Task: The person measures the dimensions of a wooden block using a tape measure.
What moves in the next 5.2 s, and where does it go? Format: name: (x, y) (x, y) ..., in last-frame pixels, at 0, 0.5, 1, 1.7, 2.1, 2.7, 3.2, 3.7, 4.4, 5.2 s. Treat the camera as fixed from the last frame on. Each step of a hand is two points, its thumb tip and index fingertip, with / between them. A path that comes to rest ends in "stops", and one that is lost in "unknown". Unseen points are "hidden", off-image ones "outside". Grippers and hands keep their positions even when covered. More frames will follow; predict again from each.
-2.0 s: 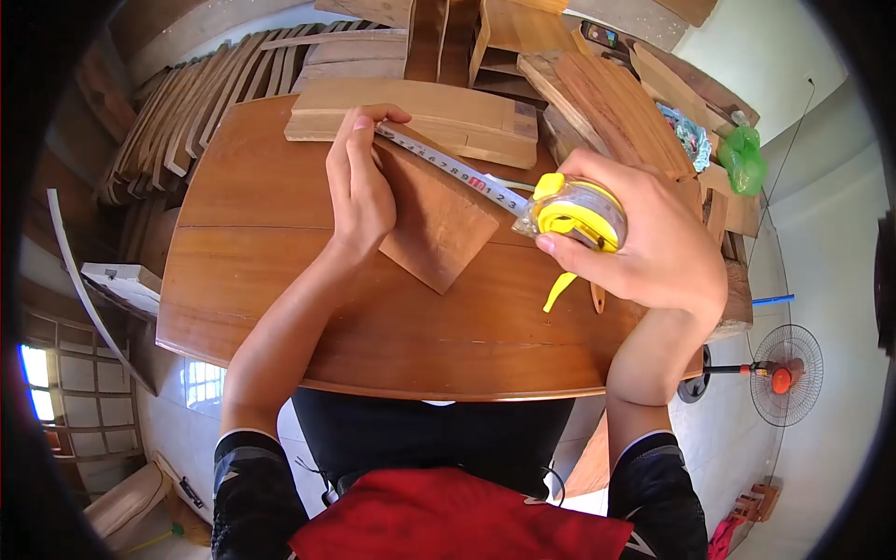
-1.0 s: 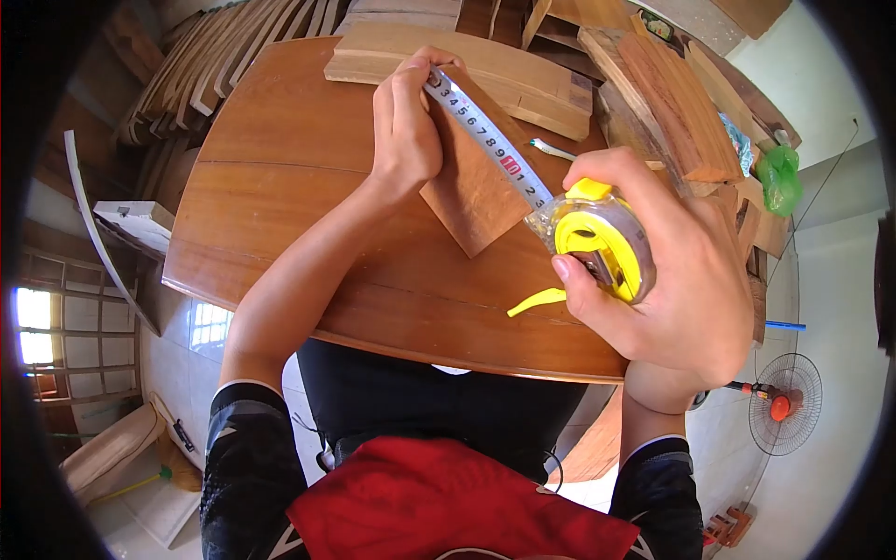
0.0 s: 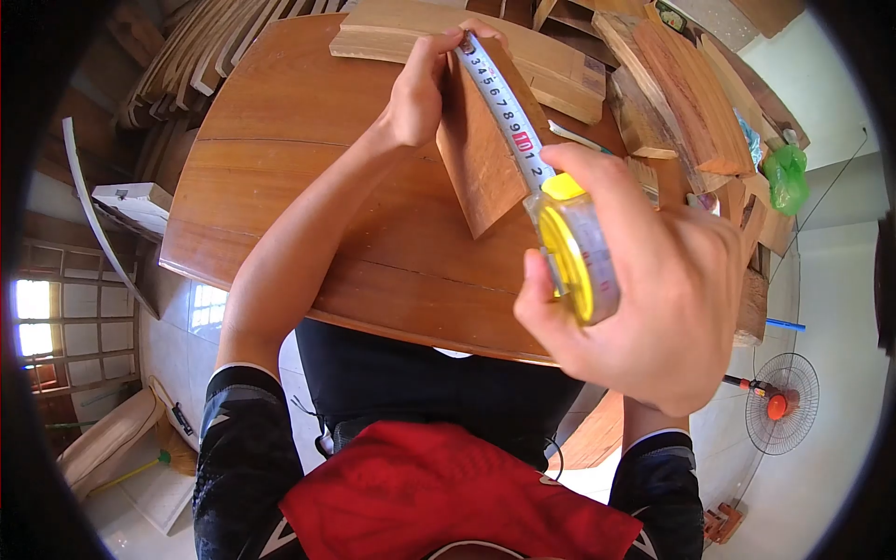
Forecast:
notched wooden block: (487, 143) (486, 141) (485, 135) (481, 130) (481, 135) (520, 188) (544, 181) (563, 171) (552, 141) (554, 153)
yellow tape measure: (575, 252) (546, 260) (489, 270) (507, 264) (718, 101) (650, 99) (661, 113) (685, 126) (683, 113) (630, 118)
left hand: (447, 27)/(497, 47) (451, 27)/(500, 47) (443, 26)/(492, 54) (438, 27)/(490, 52) (431, 18)/(483, 58) (521, 86)/(538, 85) (528, 262)/(562, 94) (556, 252)/(586, 145) (531, 121)/(524, 78) (537, 101)/(524, 103)
right hand: (564, 255)/(557, 171) (543, 284)/(522, 160) (512, 291)/(471, 168) (492, 280)/(501, 167) (699, 116)/(711, 43) (640, 126)/(629, 56) (660, 143)/(638, 74) (686, 154)/(662, 85) (660, 130)/(662, 64) (618, 147)/(608, 86)

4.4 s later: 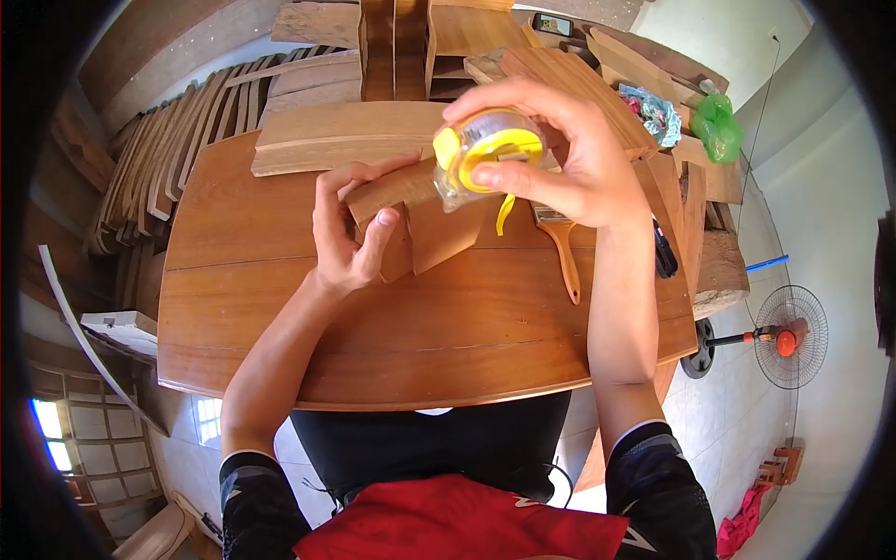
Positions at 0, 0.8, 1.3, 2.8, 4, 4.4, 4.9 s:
yellow tape measure: (490, 154) (449, 182) (567, 155) (565, 216) (540, 184) (540, 170) (541, 188)
left hand: (392, 209)/(376, 176) (389, 192)/(384, 196) (367, 177)/(360, 184) (343, 148)/(358, 143) (338, 187)/(343, 165) (334, 182)/(343, 156) (332, 190)/(343, 158)
right hand: (474, 181)/(454, 122) (454, 208)/(412, 169) (562, 176)/(544, 126) (551, 239)/(550, 188) (511, 213)/(538, 174) (503, 198)/(525, 161) (506, 220)/(525, 182)

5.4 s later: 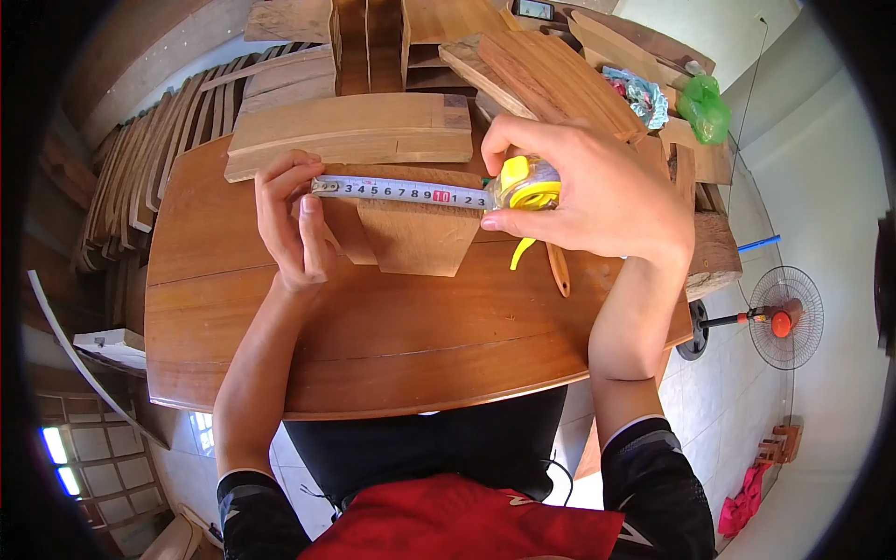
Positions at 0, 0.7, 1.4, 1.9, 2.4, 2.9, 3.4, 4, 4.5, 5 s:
notched wooden block: (406, 221) (416, 221) (421, 222) (425, 221) (422, 221) (430, 221) (429, 221) (398, 217) (400, 210) (405, 210)
yellow tape measure: (526, 186) (546, 181) (555, 168) (545, 175) (554, 178) (555, 179) (552, 184) (498, 190) (519, 173) (527, 172)
left hand: (301, 197)/(310, 162) (321, 192)/(328, 164) (326, 192)/(331, 168) (349, 203)/(347, 176) (374, 210)/(370, 186) (399, 223)/(386, 191) (399, 220)/(388, 189) (336, 192)/(345, 174) (343, 177)/(353, 162) (346, 193)/(353, 167)
right hand: (496, 222)/(508, 170) (511, 219)/(523, 169) (515, 206)/(527, 151) (507, 212)/(518, 160) (518, 217)/(528, 166) (520, 220)/(529, 172) (520, 223)/(496, 173) (468, 229)/(467, 185) (479, 210)/(483, 163) (494, 204)/(496, 160)

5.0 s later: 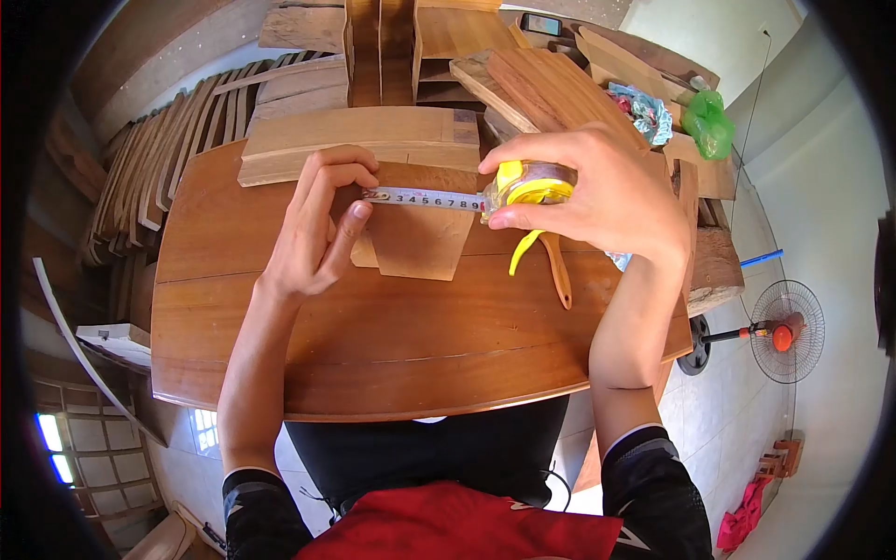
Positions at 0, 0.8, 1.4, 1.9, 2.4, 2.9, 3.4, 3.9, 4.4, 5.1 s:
notched wooden block: (416, 221) (413, 221) (417, 224) (440, 239) (428, 237) (412, 234) (389, 228) (329, 220) (356, 232) (357, 230)
yellow tape measure: (532, 188) (531, 176) (530, 179) (532, 185) (533, 183) (535, 181) (502, 153) (447, 187) (491, 236) (495, 240)
left hand: (361, 202)/(368, 178) (364, 209)/(365, 185) (371, 214)/(364, 194) (468, 198)/(461, 135) (464, 229)/(438, 182) (453, 229)/(422, 171) (404, 215)/(373, 166) (291, 169)/(293, 153) (313, 186)/(311, 157) (304, 180)/(306, 161)
right hand: (501, 217)/(503, 176) (504, 208)/(504, 164) (506, 215)/(507, 176) (504, 221)/(508, 180) (504, 218)/(506, 181) (501, 214)/(504, 175) (473, 191)/(471, 155) (418, 210)/(434, 179) (466, 245)/(471, 205) (472, 248)/(478, 208)

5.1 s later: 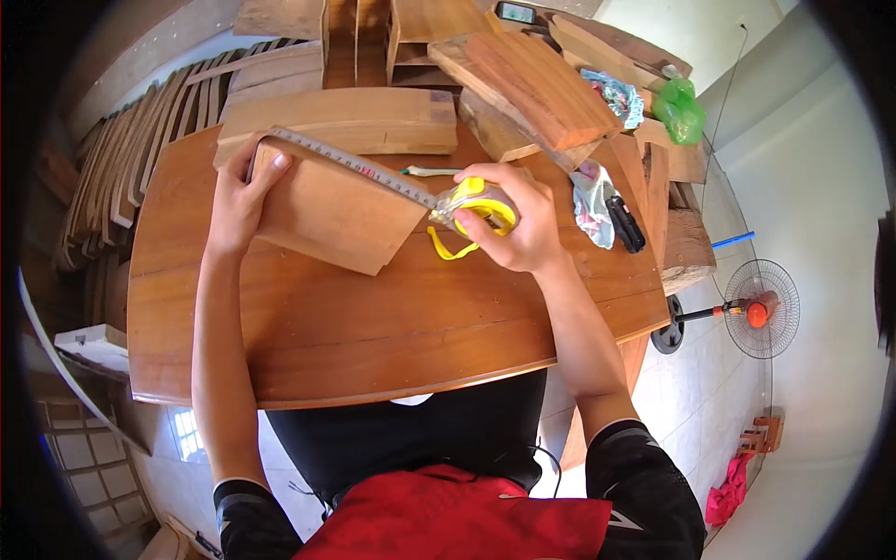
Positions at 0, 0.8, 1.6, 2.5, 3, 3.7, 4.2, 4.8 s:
left hand: (285, 155)/(286, 138) (284, 174)/(287, 150) (278, 167)/(280, 154) (282, 166)/(284, 159) (285, 168)/(287, 157) (284, 167)/(285, 161) (158, 165)/(281, 122) (228, 135)/(275, 149)
right hand: (456, 217)/(461, 177) (455, 231)/(459, 191) (454, 227)/(459, 189) (453, 227)/(459, 189) (451, 224)/(460, 188) (450, 223)/(461, 184) (454, 220)/(461, 181) (463, 195)/(485, 158)

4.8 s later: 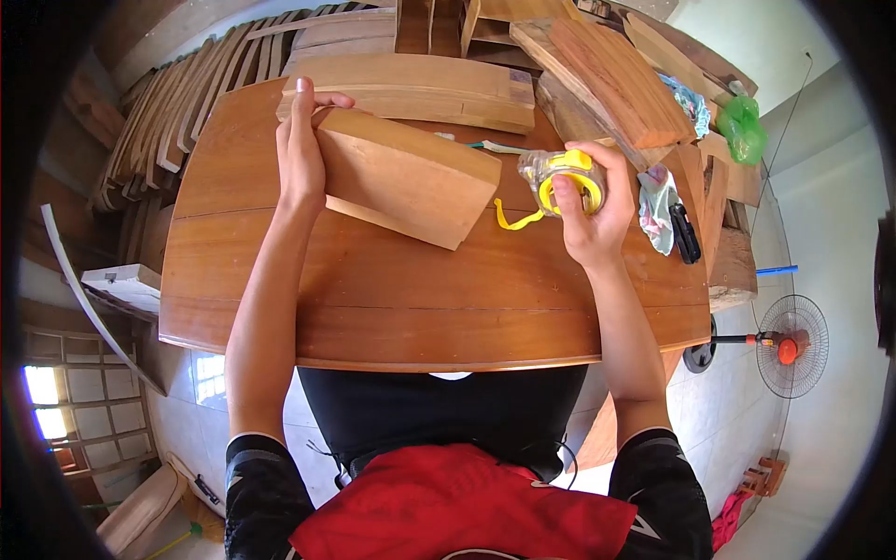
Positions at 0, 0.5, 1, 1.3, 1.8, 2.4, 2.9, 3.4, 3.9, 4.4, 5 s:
notched wooden block: (406, 176) (445, 197) (511, 238) (518, 232) (514, 212) (514, 208) (513, 206) (478, 185) (473, 184) (468, 180) (473, 175)
yellow tape measure: (567, 181) (556, 178) (560, 210) (537, 240) (543, 226) (541, 247) (547, 211) (609, 169) (595, 163) stops
left hand: (303, 82)/(350, 103) (399, 119)/(400, 110) (492, 234)/(489, 147) (496, 243)/(492, 160) (480, 225)/(479, 139) (477, 232)/(496, 178) (450, 170)/(459, 155) (403, 125)/(421, 119) (395, 126)/(411, 122) (385, 121)/(397, 117) (389, 138)/(391, 140)
right hand: (548, 176)/(573, 143) (519, 186)/(557, 152) (515, 228)/(568, 181) (513, 242)/(528, 215) (501, 239)/(543, 200) (515, 245)/(514, 221) (535, 209)/(525, 186) (583, 171)/(596, 143) (563, 161)/(601, 129) (559, 182)/(588, 118) (560, 175)/(601, 138)

